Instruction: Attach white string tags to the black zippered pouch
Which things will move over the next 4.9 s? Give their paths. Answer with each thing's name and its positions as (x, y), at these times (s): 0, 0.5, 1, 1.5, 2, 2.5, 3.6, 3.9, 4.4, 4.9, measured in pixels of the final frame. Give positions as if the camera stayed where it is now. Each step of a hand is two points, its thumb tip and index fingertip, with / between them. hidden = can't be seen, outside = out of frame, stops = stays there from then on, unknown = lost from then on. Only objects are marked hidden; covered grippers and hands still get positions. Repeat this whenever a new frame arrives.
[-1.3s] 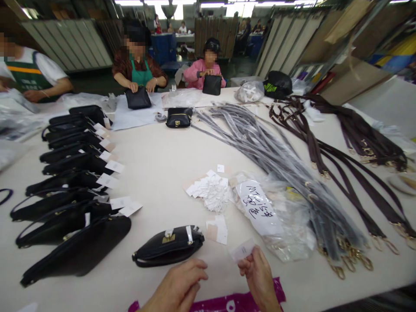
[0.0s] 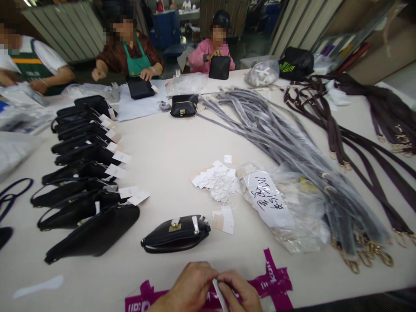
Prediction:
white string tag: (220, 296) (221, 305) (225, 299) (220, 257) (231, 265) (226, 296) (216, 229) (213, 228) (212, 225) (216, 234)
left hand: (208, 284)/(218, 296) (209, 285)/(226, 293) (217, 283)/(226, 296) (207, 274)/(206, 286) (212, 276)/(210, 290) (228, 274)/(218, 287) (209, 228)/(215, 228) (207, 228)/(214, 229) (210, 229)/(215, 229) (210, 229)/(218, 228)

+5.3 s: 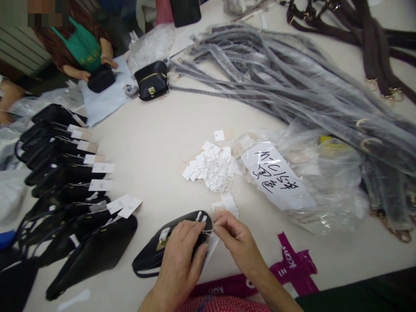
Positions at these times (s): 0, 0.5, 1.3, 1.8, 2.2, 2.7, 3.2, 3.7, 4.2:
left hand: (206, 243)/(211, 228) (208, 236)/(211, 248) (209, 245)/(211, 255) (207, 241)/(210, 251) (207, 241)/(210, 252) (206, 246)/(209, 257) (205, 246)/(206, 257) stops
right hand: (214, 225)/(215, 233) (218, 243)/(215, 233) (220, 250)/(224, 234) (218, 246)/(215, 238) (230, 239)/(233, 230) (221, 245)/(225, 236) (216, 248)/(222, 240) stops

